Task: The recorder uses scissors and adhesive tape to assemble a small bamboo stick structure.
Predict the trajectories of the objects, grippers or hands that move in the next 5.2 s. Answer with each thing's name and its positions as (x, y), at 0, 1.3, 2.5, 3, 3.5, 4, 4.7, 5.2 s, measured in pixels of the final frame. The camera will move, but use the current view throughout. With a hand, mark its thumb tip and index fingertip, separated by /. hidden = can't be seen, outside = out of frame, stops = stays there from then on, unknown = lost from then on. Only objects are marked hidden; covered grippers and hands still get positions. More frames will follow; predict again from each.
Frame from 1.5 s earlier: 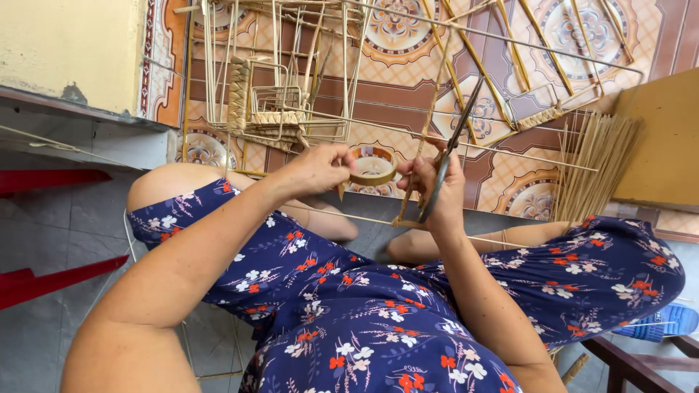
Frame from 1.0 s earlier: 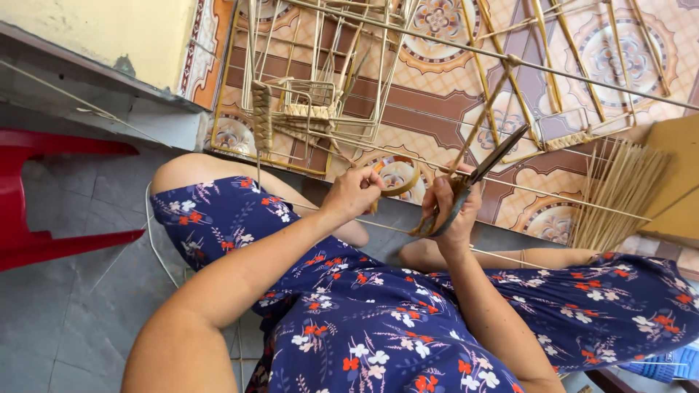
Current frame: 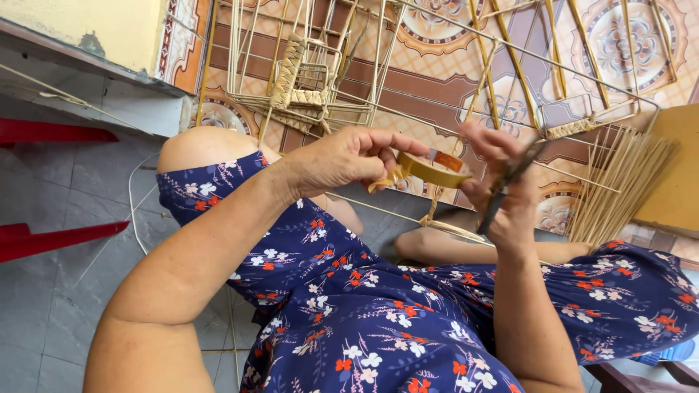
yellow tape roll: (433, 168) (461, 175) (433, 137) (419, 135) (387, 124) (385, 125) (382, 124) (419, 126)
large metal scissors: (507, 183) (564, 147) (517, 95) (497, 99) (447, 78) (446, 77) (440, 73) (487, 74)
rectangular stick frame with woven handle: (464, 131) (464, 131) (464, 131) (464, 131) (463, 129) (460, 127) (462, 127) (480, 137)
left hand: (380, 178)/(425, 153) (400, 171)/(411, 163) (340, 69)/(333, 90) (348, 97)/(348, 107) (322, 87)/(320, 105) (322, 76)/(316, 92) (317, 78)/(321, 92) (328, 81)/(329, 92)
right hand: (480, 171)/(508, 139) (510, 163)/(520, 144) (471, 109)/(481, 93) (452, 109)/(464, 90) (404, 98)/(416, 83) (402, 100)/(414, 85) (398, 100)/(409, 82) (450, 108)/(454, 86)

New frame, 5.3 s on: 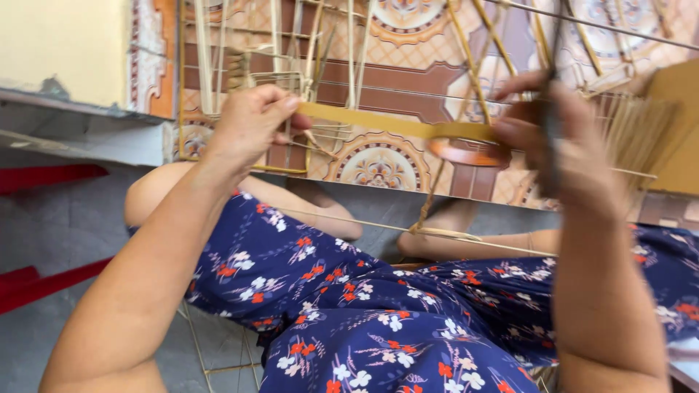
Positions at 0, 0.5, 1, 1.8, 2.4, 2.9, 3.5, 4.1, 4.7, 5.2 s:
yellow tape roll: (469, 144) (660, 199) (624, 189) (626, 186) outside outside outside (670, 189) outside outside
large metal scissors: (549, 93) outside (689, 164) (687, 139) outside outside outside outside outside outside
rectangular stick frame with woven handle: (453, 126) (456, 149) (449, 149) (448, 147) (470, 152) (475, 153) (447, 143) (428, 133) (418, 143) outside
left hand: (294, 102)/(301, 114) (295, 119)/(282, 100) (386, 129)/(390, 129) (392, 140)/(412, 126) (451, 159)/(446, 164) (450, 161)/(437, 163) (426, 154)/(425, 144) (541, 170)/(578, 155) (668, 205)/(669, 199) unknown
right hand: (499, 130)/(505, 105) (688, 203)/outside (631, 191)/(663, 176) (633, 166)/(660, 155) outside outside (688, 183)/(698, 151) (672, 180)/(682, 145) (694, 192)/outside unknown

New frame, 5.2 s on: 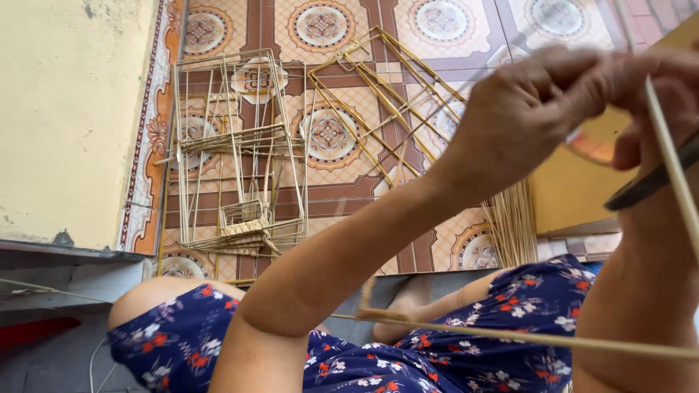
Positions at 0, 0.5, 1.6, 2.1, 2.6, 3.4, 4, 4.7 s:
yellow tape roll: (601, 136) (406, 123) (432, 195) (431, 154) (458, 130) (470, 118) (471, 115) (402, 30)
large metal scissors: (661, 175) (415, 8) (495, 132) (490, 86) (499, 134) (508, 182) (486, 187) (482, 172)
rectangular stick frame with woven handle: (513, 251) (366, 229) (347, 249) (336, 263) (332, 262) (322, 274) stops
left hand: (612, 91)/(612, 108) (363, 140)/(382, 157) (367, 241)/(363, 217) (416, 182)/(432, 158) (395, 188)/(407, 163) (407, 191)/(418, 167) (408, 177)/(412, 164) (397, 126)/(389, 107)
right hand: (640, 81)/(640, 63) (398, 102)/(404, 45) (441, 192)/(456, 134) (439, 155)/(461, 86) unknown

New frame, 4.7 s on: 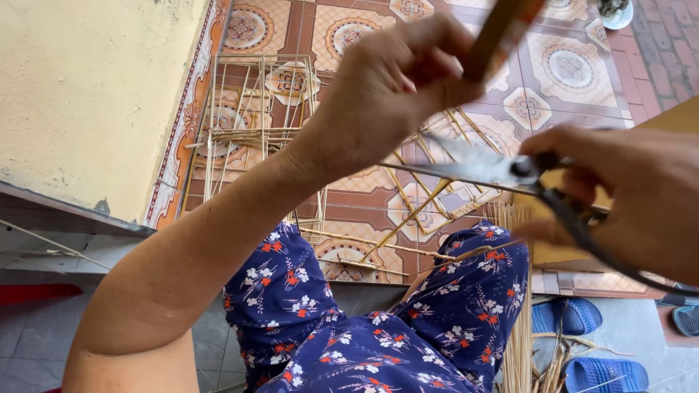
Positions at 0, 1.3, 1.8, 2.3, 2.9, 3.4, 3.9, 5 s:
yellow tape roll: (505, 33) (130, 68) hidden hidden (490, 94) (535, 168) (594, 199) (601, 253)
large metal scissors: (522, 170) (601, 224) (495, 237) (508, 229) (509, 225) (646, 154) (671, 257) hidden
rectangular stick frame with woven handle: (393, 229) (407, 140) (351, 205) (341, 213) (366, 225) (375, 230) (369, 232) (371, 237)
left hand: (482, 108)/(478, 92) (159, 77)/(152, 74) outside (247, 5)/outside (449, 138)/(453, 121) (475, 183)/(488, 171) (458, 190)/(465, 187) (449, 212)/(456, 214)
right hand: (532, 240)/(535, 161) (606, 201)/(609, 207) (471, 222)/(484, 218) (470, 246)/(483, 217) (466, 233)/(470, 217) (605, 188)/(604, 138) (643, 204)/(632, 210) (617, 253)/(646, 239)

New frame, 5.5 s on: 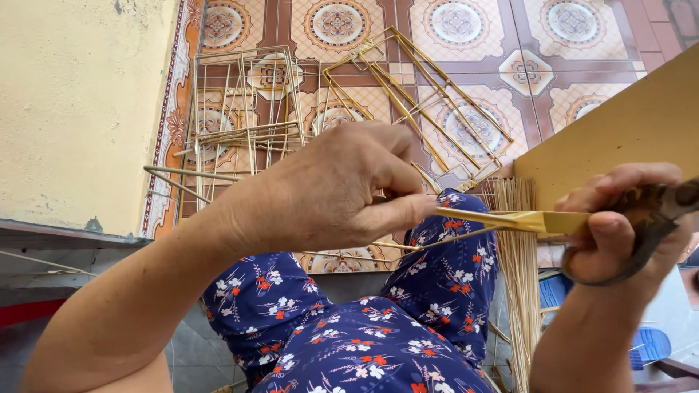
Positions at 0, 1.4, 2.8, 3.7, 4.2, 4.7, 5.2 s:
yellow tape roll: (568, 224) (274, 182) (433, 212) (438, 215) (441, 219) (457, 219) (635, 215)
large metal scissors: (661, 213) (322, 142) (463, 202) (456, 207) (457, 212) (484, 209) (683, 220)
rectangular stick frame with woven handle: (344, 224) (293, 232) (293, 232) (373, 227) (375, 225) (384, 224) (414, 226)
left hand: (420, 204)/(407, 208) (213, 181)/(229, 197) (260, 226)/(259, 227) (318, 232)/(317, 225) (356, 230)/(354, 225) (400, 229)/(401, 224) (399, 227)/(404, 227)
right hand: (585, 211)/(596, 197) (308, 187)/(308, 163) (443, 224)/(451, 205) (444, 230)/(448, 201) (447, 235)/(456, 210) (473, 235)/(480, 211) (603, 225)/(636, 210)

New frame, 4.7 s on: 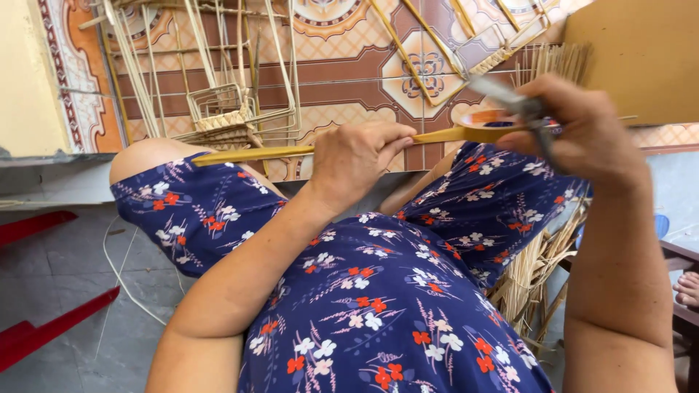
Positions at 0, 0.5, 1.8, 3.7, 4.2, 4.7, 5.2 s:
yellow tape roll: (491, 124) outside (629, 126) outside hidden outside outside
large metal scissors: (531, 109) outside (691, 99) outside outside outside outside
rectangular stick frame with woven handle: (393, 142) (437, 145) (428, 138) hidden hidden (408, 245) (395, 326)
left hand: (412, 141)/(412, 133) (410, 139)/(417, 137) (543, 135)/(540, 116) (151, 91)/(210, 89) (91, 107)/(130, 116) (66, 82)/(122, 85) (34, 122)/(53, 59)
right hand: (509, 146)/(523, 111) (684, 126)/outside (643, 105)/(668, 102) outside unknown

